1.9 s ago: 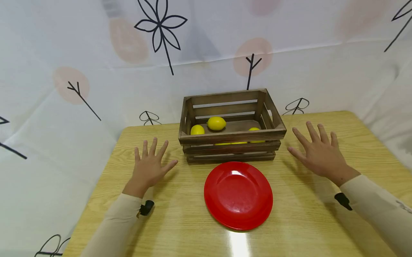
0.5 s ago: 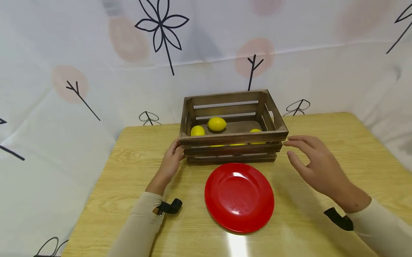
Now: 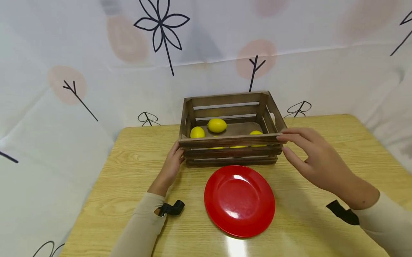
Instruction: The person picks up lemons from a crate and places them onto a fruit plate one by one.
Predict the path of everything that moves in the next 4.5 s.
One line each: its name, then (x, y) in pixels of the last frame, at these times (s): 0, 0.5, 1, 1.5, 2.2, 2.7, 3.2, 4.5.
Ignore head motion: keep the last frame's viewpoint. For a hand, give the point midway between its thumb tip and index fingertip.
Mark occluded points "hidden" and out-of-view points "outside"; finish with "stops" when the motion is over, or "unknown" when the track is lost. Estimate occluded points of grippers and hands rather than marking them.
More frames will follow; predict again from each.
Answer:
right hand: (288, 146) (274, 128) (255, 114) (247, 114) (237, 119) (239, 132) (238, 140) (238, 147)

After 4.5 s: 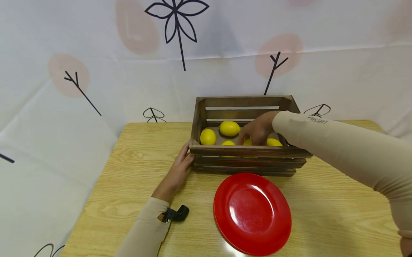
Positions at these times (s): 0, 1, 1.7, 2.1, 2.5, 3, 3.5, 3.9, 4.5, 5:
yellow lemon: (248, 143) (261, 118) (268, 135) (263, 168) (256, 191) (254, 193) (254, 196) (251, 199) stops
right hand: (253, 152) (262, 125) (264, 139) (260, 171) (254, 197) (254, 201) (255, 205) (256, 203) (268, 173) (273, 152)

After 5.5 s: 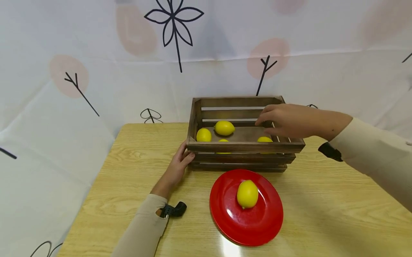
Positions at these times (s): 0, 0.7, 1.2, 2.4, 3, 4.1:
yellow lemon: (265, 141) (265, 141) (265, 141) (265, 141) (257, 139) (252, 140)
right hand: (267, 131) (256, 130) (248, 129) (258, 139) (255, 144) (255, 147)

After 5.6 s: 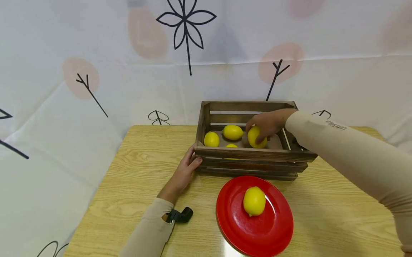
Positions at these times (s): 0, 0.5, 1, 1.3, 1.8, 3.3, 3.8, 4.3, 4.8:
yellow lemon: (257, 137) (260, 124) (269, 115) (274, 116) (275, 134) (272, 175) (272, 185) (275, 195) (272, 200)
right hand: (257, 139) (260, 127) (270, 116) (276, 117) (281, 136) (278, 179) (278, 187) (280, 194) (277, 198)

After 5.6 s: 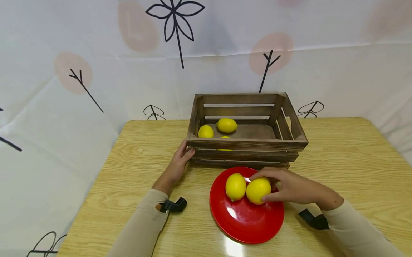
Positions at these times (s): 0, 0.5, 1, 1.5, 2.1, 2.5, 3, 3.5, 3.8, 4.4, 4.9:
right hand: (263, 191) (261, 190) (260, 190) (262, 188) (267, 175) (257, 162) (248, 131) (236, 120) (233, 121) (231, 127) (230, 129)

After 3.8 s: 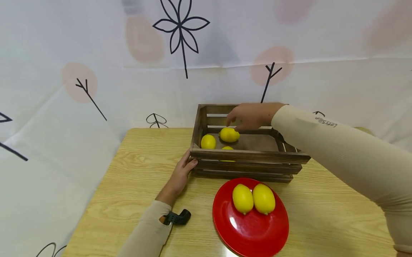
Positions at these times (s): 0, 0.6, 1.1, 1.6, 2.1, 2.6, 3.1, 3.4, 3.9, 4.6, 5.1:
yellow lemon: (229, 135) (229, 134) (229, 134) (232, 137) (233, 137) (233, 137) (235, 138) (235, 136) (236, 130) (249, 121) (254, 130)
right hand: (236, 130) (234, 135) (233, 137) (235, 138) (237, 140) (237, 141) (239, 143) (239, 142) (238, 135) (249, 125) (257, 133)

